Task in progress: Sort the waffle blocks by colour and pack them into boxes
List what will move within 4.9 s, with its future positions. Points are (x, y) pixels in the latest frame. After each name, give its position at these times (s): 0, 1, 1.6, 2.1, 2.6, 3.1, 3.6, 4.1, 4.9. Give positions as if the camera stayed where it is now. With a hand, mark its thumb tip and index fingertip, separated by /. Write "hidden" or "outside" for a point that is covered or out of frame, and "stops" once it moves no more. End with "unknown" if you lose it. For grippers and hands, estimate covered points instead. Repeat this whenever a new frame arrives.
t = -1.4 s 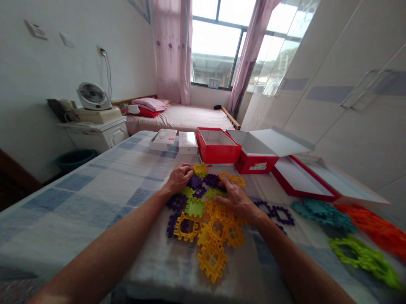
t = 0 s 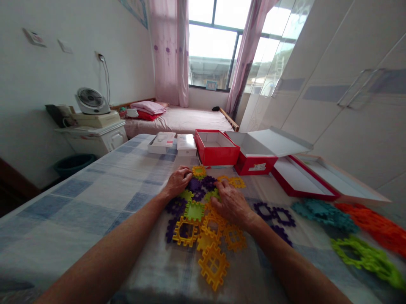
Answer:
lime green waffle block: (210, 196) (210, 196) (210, 196) (212, 196) (210, 196) (213, 196) (315, 223) (325, 239) (329, 243)
right hand: (214, 196)/(215, 186) (218, 200)/(215, 191) (223, 197)/(220, 191) (211, 202)/(213, 190) (211, 203)/(214, 189) (211, 199)/(211, 189) (316, 224)/(313, 217) (325, 236)/(321, 222) (267, 219)/(261, 209)

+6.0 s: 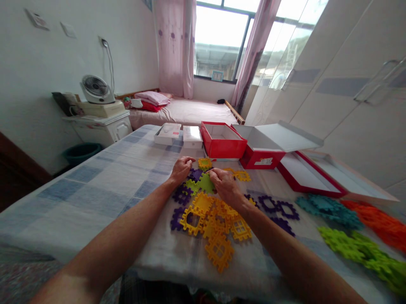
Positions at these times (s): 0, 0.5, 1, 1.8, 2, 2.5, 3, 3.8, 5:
lime green solid waffle block: (205, 183) (195, 188) (196, 189) (331, 214) (338, 233) (334, 236) (342, 239) stops
lime green waffle block: (192, 185) (192, 192) (199, 195) (333, 219) (336, 238) (332, 240) hidden hidden hidden
pair of yellow waffle blocks: (239, 175) (239, 175) (239, 175) (239, 175) (239, 175) (239, 175) (235, 173) hidden (261, 180)
left hand: (191, 161)/(196, 161) (193, 163)/(198, 163) (193, 162)/(198, 163) (196, 164)/(196, 165) (197, 165)/(196, 165) (197, 165)/(197, 166) (196, 164)/(198, 165) (197, 166)/(203, 165) (200, 169)/(204, 165)
right hand: (211, 173)/(205, 179) (195, 189)/(195, 179) (198, 187)/(199, 183) (336, 204)/(325, 203) (341, 215)/(332, 215) (338, 222)/(331, 219) (242, 184)/(237, 177) (254, 178)/(249, 175) (231, 169)/(231, 166)

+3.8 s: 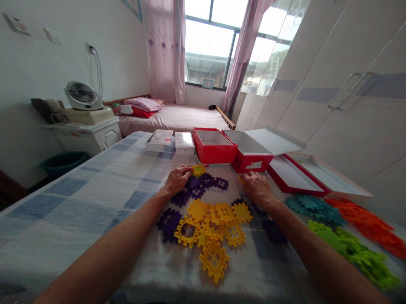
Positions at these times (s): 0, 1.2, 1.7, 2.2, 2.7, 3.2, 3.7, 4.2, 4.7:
lime green solid waffle block: (199, 171) (199, 171) (198, 170) (228, 167) (323, 248) (320, 250) stops
yellow solid waffle block: (242, 212) (242, 212) (242, 212) (242, 212) (242, 212) (242, 212) (242, 212) (234, 219) (236, 211)
yellow window waffle block: (234, 234) (234, 234) (234, 234) (234, 234) (234, 234) (234, 234) (234, 234) (233, 230) (238, 213)
right hand: (245, 182)/(241, 179) (223, 174)/(223, 171) (195, 176)/(203, 169) (229, 172)/(230, 157) (333, 257)/(312, 232) (307, 237)/(297, 216) (250, 218)/(253, 202) (234, 240)/(226, 213) (247, 215)/(234, 200)

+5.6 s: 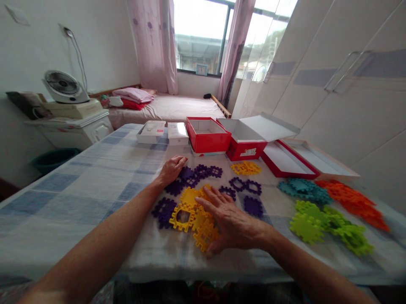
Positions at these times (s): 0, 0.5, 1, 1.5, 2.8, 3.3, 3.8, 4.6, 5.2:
yellow window waffle block: (205, 236) (202, 215) (206, 196) (255, 161) (258, 170) stops
yellow solid waffle block: (190, 197) (190, 197) (190, 197) (190, 197) (195, 204) (202, 200) (220, 187) (239, 172) (239, 172)
yellow arch-frame waffle block: (183, 217) (183, 217) (183, 217) (183, 217) (183, 217) (183, 217) (183, 217) (183, 217) (195, 218)
yellow solid waffle block: hidden hidden (202, 214) (202, 214) (202, 214) (202, 214) (202, 214) (197, 223) (212, 211)
right hand: (210, 260)/(197, 201) (201, 230)/(193, 190) (208, 201)/(197, 189) (254, 167)/(253, 153) (200, 209)/(198, 201) (209, 205)/(205, 208) unknown

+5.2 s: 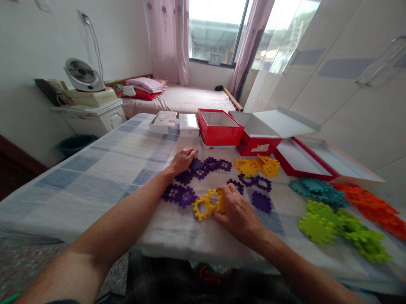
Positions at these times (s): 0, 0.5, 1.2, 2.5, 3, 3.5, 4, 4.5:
yellow arch-frame waffle block: (205, 207) (200, 212) (233, 208) (267, 207) (290, 209) stops
yellow solid waffle block: (219, 203) (203, 214) (240, 211) (280, 213) (304, 216) stops
purple frame waffle block: (247, 179) (247, 179) (247, 179) (247, 179) (246, 181) (244, 183) (251, 184) (258, 185)
left hand: (196, 151)/(199, 155) (199, 150)/(199, 157) (184, 167)/(185, 156) (209, 168)/(203, 159) (273, 207)/(277, 197) (249, 204)/(248, 199) (253, 169)/(246, 174) (237, 166)/(239, 163)
right hand: (219, 212)/(216, 197) (202, 221)/(203, 206) (232, 215)/(239, 204) (261, 209)/(273, 205) (286, 205)/(293, 206) stops

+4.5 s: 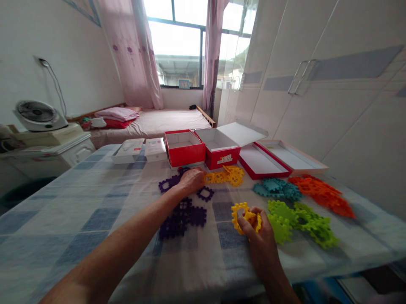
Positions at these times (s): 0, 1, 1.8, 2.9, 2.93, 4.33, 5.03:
yellow arch-frame waffle block: (242, 218) (241, 217) (239, 218) (269, 200) (266, 203) (229, 135) (212, 143)
yellow solid waffle block: (256, 221) (254, 221) (252, 220) (292, 198) (293, 195) (231, 136) (214, 144)
left hand: (203, 181)/(206, 178) (175, 178)/(177, 173) (193, 174)/(194, 172) (183, 172)/(187, 174) stops
right hand: (241, 214)/(249, 213) (239, 214)/(248, 212) (238, 214)/(248, 213) (281, 191)/(283, 189) (281, 188)/(283, 188) (225, 128)/(231, 128) (233, 184)/(225, 168)

